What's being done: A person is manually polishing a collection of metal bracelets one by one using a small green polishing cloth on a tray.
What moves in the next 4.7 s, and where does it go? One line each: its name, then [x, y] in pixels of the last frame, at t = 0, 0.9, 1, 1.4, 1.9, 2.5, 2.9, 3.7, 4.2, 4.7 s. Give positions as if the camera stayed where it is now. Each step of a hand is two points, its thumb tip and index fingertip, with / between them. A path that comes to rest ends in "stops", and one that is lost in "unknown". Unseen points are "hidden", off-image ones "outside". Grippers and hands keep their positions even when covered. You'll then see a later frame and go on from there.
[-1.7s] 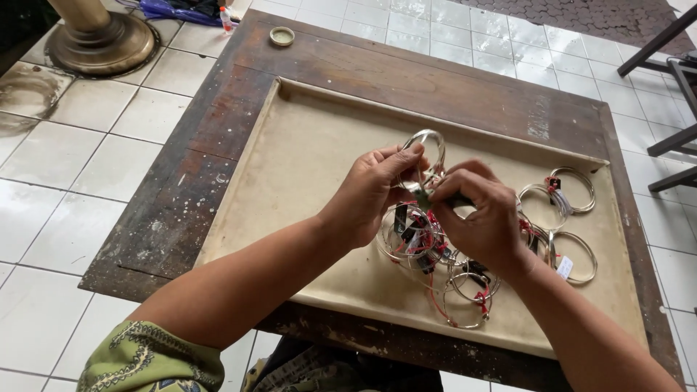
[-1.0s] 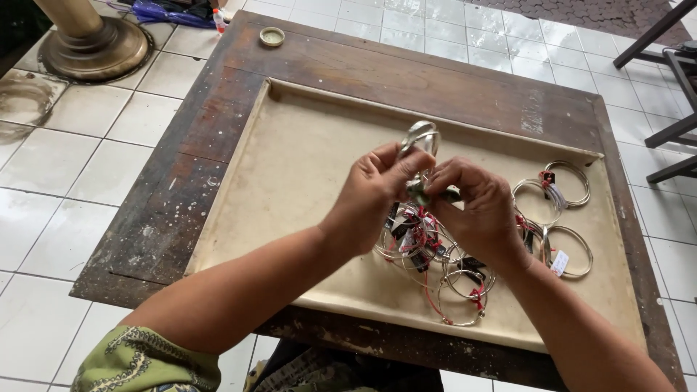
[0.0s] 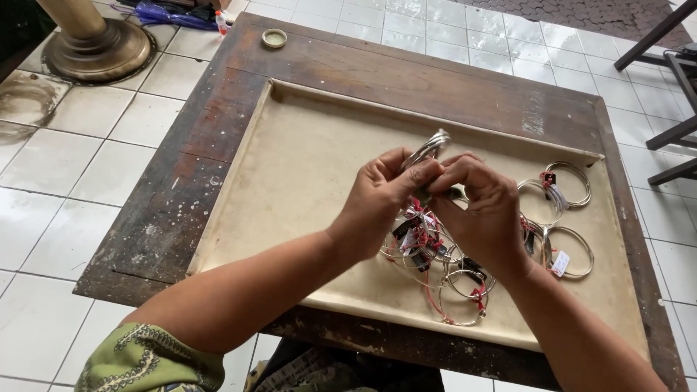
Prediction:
green polishing cloth: [424, 195] [493, 167] [492, 156] [459, 162] [458, 171] [476, 178] [468, 178] [455, 174] [460, 176] [461, 174]
tied bunch of silver bracelets: [426, 156] [429, 169] [443, 170] [437, 185] [439, 189] [448, 179] [454, 186] [468, 203] [465, 194] [435, 224]
left hand: [442, 162]/[441, 169] [421, 155]/[436, 154] [433, 174]/[445, 176] [454, 188]/[455, 199] [458, 198]/[457, 207] [442, 172]/[429, 126] [457, 186]/[462, 201] [465, 224]/[457, 235] [460, 208]/[453, 219] [464, 192]/[466, 210]
right hand: [426, 190]/[429, 190] [494, 177]/[513, 169] [485, 167]/[510, 155] [469, 171]/[457, 170] [464, 172]/[458, 172] [472, 154]/[478, 153] [462, 159]/[467, 157] [451, 173]/[454, 176] [453, 177]/[450, 181] [477, 172]/[464, 170]

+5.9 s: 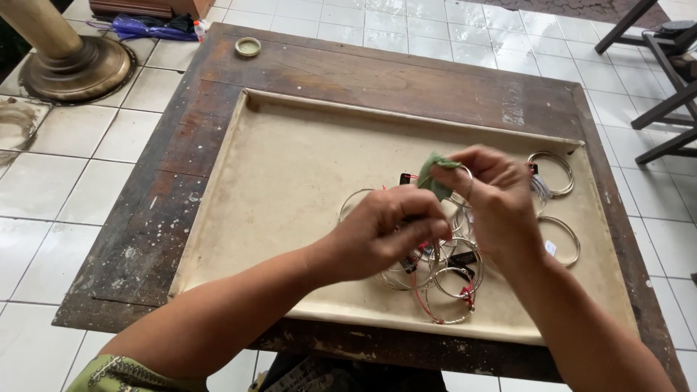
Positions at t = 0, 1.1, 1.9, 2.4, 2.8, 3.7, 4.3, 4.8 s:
green polishing cloth: [436, 174] [443, 162] [436, 168] [441, 167] [422, 174] [430, 169] [428, 171] [430, 162]
tied bunch of silver bracelets: [446, 205] [436, 202] [433, 200] [431, 204] [443, 216] [412, 223] [413, 221] [427, 207]
left hand: [444, 228]/[440, 238] [436, 206]/[440, 213] [434, 198]/[441, 205] [432, 197]/[432, 216] [444, 223]/[441, 239] [421, 192]/[423, 211] [419, 189]/[423, 211] [426, 192]/[434, 208]
right hand: [435, 170]/[435, 168] [443, 163]/[447, 165] [440, 166]/[438, 161] [441, 161]/[440, 166] [426, 175]/[429, 173] [423, 182]/[417, 180] [436, 172]/[423, 174] [428, 161]/[431, 157]

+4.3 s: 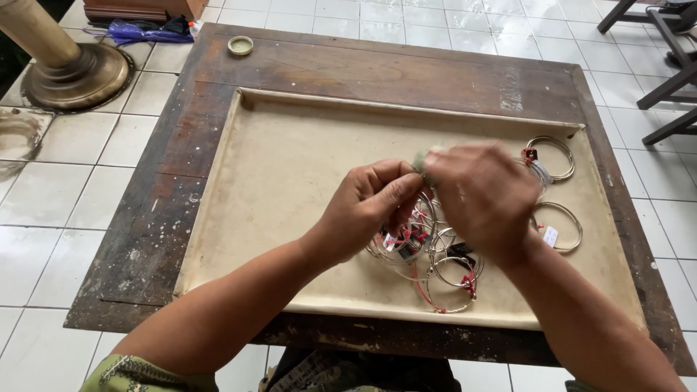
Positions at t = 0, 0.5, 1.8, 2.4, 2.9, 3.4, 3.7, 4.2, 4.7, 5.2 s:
green polishing cloth: [423, 161] [426, 152] [432, 154] [426, 162] [435, 153] [413, 164] [444, 148] [431, 156] [414, 167] [442, 148]
tied bunch of silver bracelets: [409, 212] [424, 198] [419, 198] [413, 214] [424, 203] [438, 200] [429, 197] [442, 198] [440, 199] [433, 196]
left hand: [414, 180]/[419, 202] [422, 183]/[430, 199] [417, 174]/[428, 185] [421, 183]/[423, 203] [423, 188]/[432, 207] [436, 207]/[429, 220] [423, 195]/[434, 209] [424, 212]/[441, 220] [432, 219]/[441, 229] [427, 201]/[443, 208]
right hand: [430, 162]/[417, 165] [424, 152]/[426, 148] [436, 153]/[432, 150] [433, 163]/[421, 164] [437, 156]/[444, 149] [416, 167]/[416, 168] [456, 149]/[441, 149] [429, 163]/[434, 154] [417, 178]/[418, 178] [448, 144]/[446, 143]

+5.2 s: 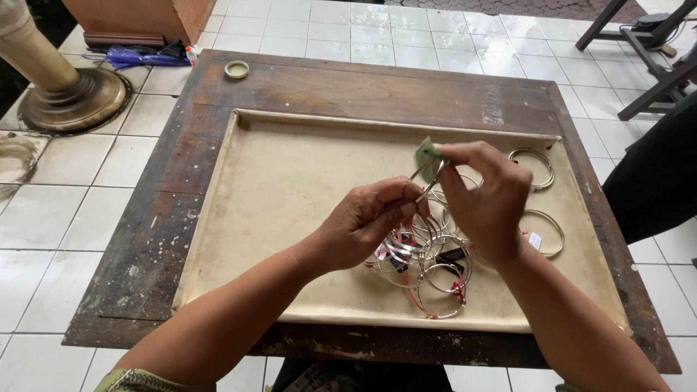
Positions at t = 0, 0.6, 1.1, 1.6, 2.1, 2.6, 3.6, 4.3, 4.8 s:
green polishing cloth: [427, 159] [426, 163] [430, 159] [442, 160] [438, 158] [434, 173] [417, 185] [423, 182] [453, 132]
tied bunch of silver bracelets: [420, 204] [426, 198] [425, 199] [422, 194] [423, 195] [392, 162] [391, 189] [415, 201] [406, 178]
left hand: [415, 208]/[430, 214] [414, 202]/[427, 212] [413, 202]/[428, 211] [414, 204]/[424, 212] [419, 207]/[423, 215] [386, 174]/[391, 183] [395, 184]/[403, 158] [408, 195]/[419, 201] [404, 186]/[407, 187]
right hand: [433, 155]/[430, 154] [429, 161]/[437, 152] [432, 155]/[434, 150] [455, 158]/[437, 155] [439, 157]/[438, 159] [451, 155]/[443, 153] [409, 202]/[403, 178] [425, 193]/[411, 174] [479, 134]/[468, 120]

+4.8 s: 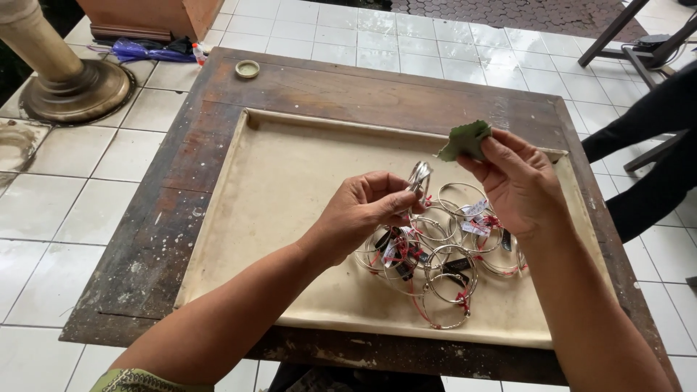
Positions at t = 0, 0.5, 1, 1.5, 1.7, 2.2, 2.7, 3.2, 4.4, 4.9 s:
green polishing cloth: [465, 142] [405, 180] [435, 165] [396, 201] [409, 182] [432, 185] [460, 144] [447, 212] [425, 210] [469, 162]
tied bunch of silver bracelets: [418, 185] [406, 196] [421, 161] [398, 169] [394, 165] [419, 203] [415, 189] [428, 216] [420, 220] [412, 171]
left hand: [417, 193]/[418, 194] [406, 186]/[410, 193] [385, 155]/[383, 149] [404, 172]/[410, 180] [401, 162]/[411, 174] [409, 197]/[416, 211] [406, 198]/[411, 200] [411, 223]/[422, 229] [413, 218]/[416, 226] [399, 180]/[409, 185]
right hand: [491, 145]/[481, 130] [416, 192]/[405, 174] [432, 176]/[427, 174] [393, 211]/[387, 208] [411, 202]/[402, 200] [443, 198]/[438, 206] [478, 157]/[459, 152] [451, 214]/[444, 220] [436, 219]/[426, 209] [479, 163]/[479, 149]

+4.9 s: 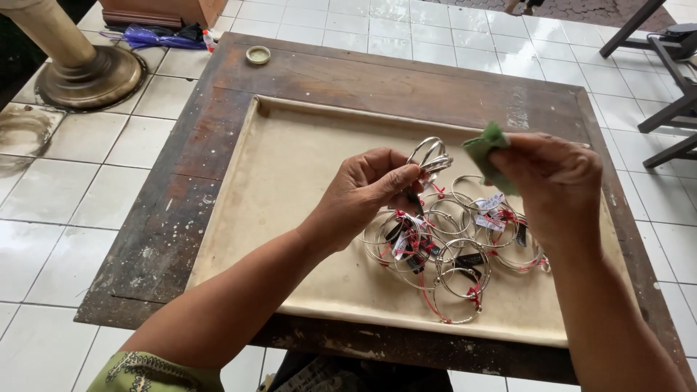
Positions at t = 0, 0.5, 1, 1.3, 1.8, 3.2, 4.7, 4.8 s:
green polishing cloth: [489, 155] [446, 165] [441, 163] [429, 170] [437, 177] [447, 166] [431, 161] [440, 160]
tied bunch of silver bracelets: [429, 162] [425, 165] [441, 191] [456, 191] [440, 204] [448, 193] [431, 166] [425, 166]
left hand: [415, 171]/[425, 177] [429, 188]/[434, 186] [446, 204]/[453, 214] [452, 225]/[450, 239] [445, 207]/[453, 225] [457, 234]/[457, 233] [435, 194]/[437, 202] [427, 183]/[428, 186]
right hand: [500, 156]/[500, 140] [473, 173]/[452, 153] [447, 181]/[442, 166] [432, 181]/[423, 181] [440, 216]/[443, 172] [456, 164]/[456, 158] [450, 165]/[456, 157] [448, 167]/[448, 160]

